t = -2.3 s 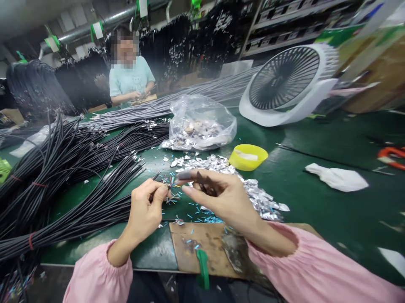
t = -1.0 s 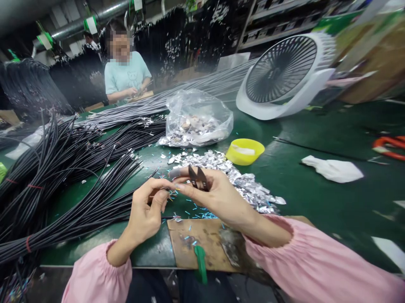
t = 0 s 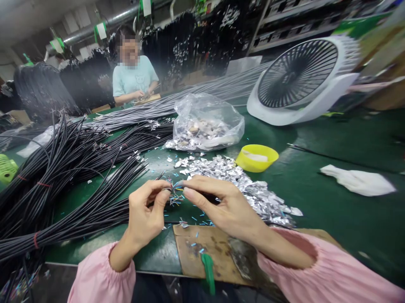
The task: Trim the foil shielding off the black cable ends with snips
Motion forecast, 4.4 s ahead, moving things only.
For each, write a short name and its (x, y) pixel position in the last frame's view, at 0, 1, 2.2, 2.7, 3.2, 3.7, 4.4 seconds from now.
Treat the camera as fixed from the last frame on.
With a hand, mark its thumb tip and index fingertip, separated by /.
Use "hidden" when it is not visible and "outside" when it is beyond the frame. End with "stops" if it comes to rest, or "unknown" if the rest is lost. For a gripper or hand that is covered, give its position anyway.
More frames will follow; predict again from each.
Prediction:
dark metal snips: (212, 198) (214, 199) (211, 197) (215, 205) (203, 200) (214, 201) (218, 190)
black cable: (167, 189) (168, 192) (175, 198) (177, 197) (173, 195) (178, 192) (172, 189)
left hand: (167, 190)/(172, 188) (167, 193)/(166, 194) (177, 196)/(179, 203) (188, 193)/(178, 213) (179, 192)/(174, 212) (191, 191)/(176, 212) (175, 190)/(172, 200)
right hand: (182, 188)/(172, 193) (183, 187)/(175, 196) (184, 191)/(188, 202) (207, 186)/(196, 192) (187, 191)/(180, 196) (191, 188)/(186, 195) (191, 183)/(191, 192)

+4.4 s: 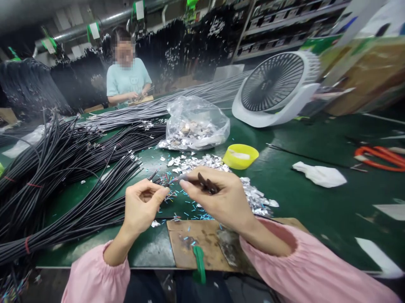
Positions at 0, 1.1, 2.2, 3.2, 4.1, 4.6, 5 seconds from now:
dark metal snips: (208, 185) (203, 192) (202, 197) (204, 183) (201, 179) stops

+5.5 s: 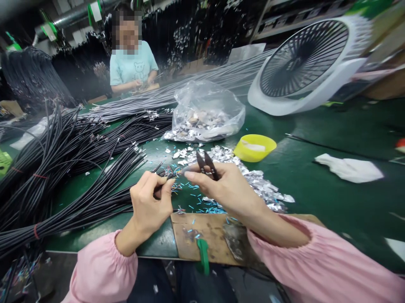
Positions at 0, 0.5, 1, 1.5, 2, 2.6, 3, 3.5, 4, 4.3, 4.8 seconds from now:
dark metal snips: (208, 167) (202, 171) (256, 140) (256, 141) (257, 141) (186, 165) (184, 169) (186, 177) (187, 179) (185, 174) (174, 187)
black cable: hidden hidden hidden hidden (130, 162) (152, 167) (152, 171) (151, 171) (151, 174) (153, 173) (156, 183)
left hand: (170, 179)/(167, 191) (170, 178)/(168, 187) (130, 172)/(124, 163) (132, 173)/(131, 170) (132, 163)/(136, 159) (149, 166)/(153, 167) (150, 169)/(158, 178) (148, 171)/(156, 174) (152, 170)/(155, 187) (153, 173)/(158, 178) (156, 176)/(157, 184)
right hand: (183, 173)/(184, 180) (181, 180)/(182, 185) (247, 148)/(258, 142) unknown

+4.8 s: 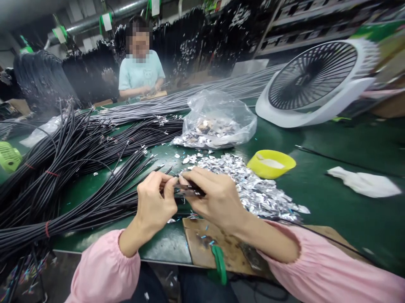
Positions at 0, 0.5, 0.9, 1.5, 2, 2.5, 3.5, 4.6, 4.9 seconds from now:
dark metal snips: (193, 189) (210, 180) (213, 183) (215, 176) (210, 184) (215, 178) (211, 183) (208, 194) (220, 185)
black cable: (173, 184) (169, 171) (171, 172) (176, 178) (179, 183) (177, 182) (178, 182) (177, 183) (172, 179)
left hand: (173, 178)/(173, 185) (166, 170)/(171, 176) (167, 174)/(172, 176) (176, 178)/(176, 180) (183, 185)/(185, 192) (175, 177)/(180, 189) (180, 183)/(182, 188) (175, 181)/(177, 185) (170, 180)/(170, 185)
right hand: (184, 177)/(181, 188) (187, 170)/(178, 169) (188, 171)/(178, 175) (187, 170)/(186, 173) (194, 177)/(184, 184) (187, 175)/(190, 185) (193, 175)/(187, 181) (192, 186)/(189, 196) (195, 171)/(184, 167)

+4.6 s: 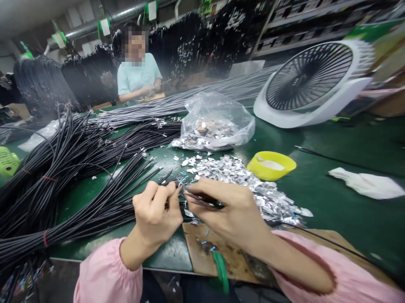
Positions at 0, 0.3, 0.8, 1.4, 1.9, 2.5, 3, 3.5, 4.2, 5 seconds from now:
dark metal snips: (206, 200) (218, 191) (216, 194) (216, 192) (217, 189) (205, 201) (211, 174) (216, 189) (220, 182) (212, 217)
black cable: (175, 189) (169, 184) (171, 186) (171, 184) (166, 184) (181, 196) (180, 197) (178, 189) (177, 188) (173, 186)
left hand: (173, 186)/(175, 191) (167, 186)/(167, 190) (167, 187)/(168, 193) (167, 183)/(170, 188) (171, 180)/(169, 200) (180, 191)/(182, 205) (184, 196)/(178, 203) (177, 188)/(178, 200) (174, 187)/(175, 195) (171, 185)/(169, 196)
right hand: (189, 192)/(187, 201) (192, 177)/(181, 172) (185, 182)/(174, 188) (187, 179)/(178, 185) (184, 178)/(184, 187) (197, 184)/(192, 194) (185, 183)/(195, 198) (189, 179)/(195, 188) (191, 176)/(192, 183) (194, 195)/(183, 196)

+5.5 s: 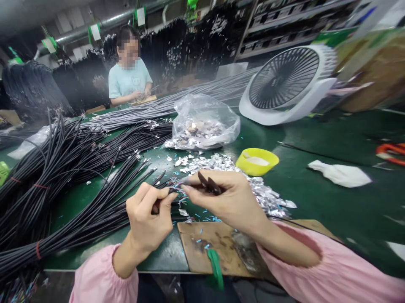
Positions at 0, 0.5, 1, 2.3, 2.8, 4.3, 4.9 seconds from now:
dark metal snips: (209, 184) (204, 180) (205, 188) (205, 196) (206, 194) (208, 192) (205, 187)
black cable: (173, 191) (169, 188) (173, 192) (164, 187) (164, 188) (165, 187) (172, 190)
left hand: (169, 192)/(169, 200) (168, 187)/(172, 203) (179, 190)/(174, 206) (162, 189)/(162, 196) (166, 189)/(161, 197) (158, 186)/(165, 193) (169, 189)/(172, 194)
right hand: (184, 184)/(191, 199) (182, 176)/(191, 193) (183, 183)/(184, 193) (178, 191)/(174, 195) (178, 182)/(167, 193) (180, 181)/(169, 187) (183, 183)/(188, 195)

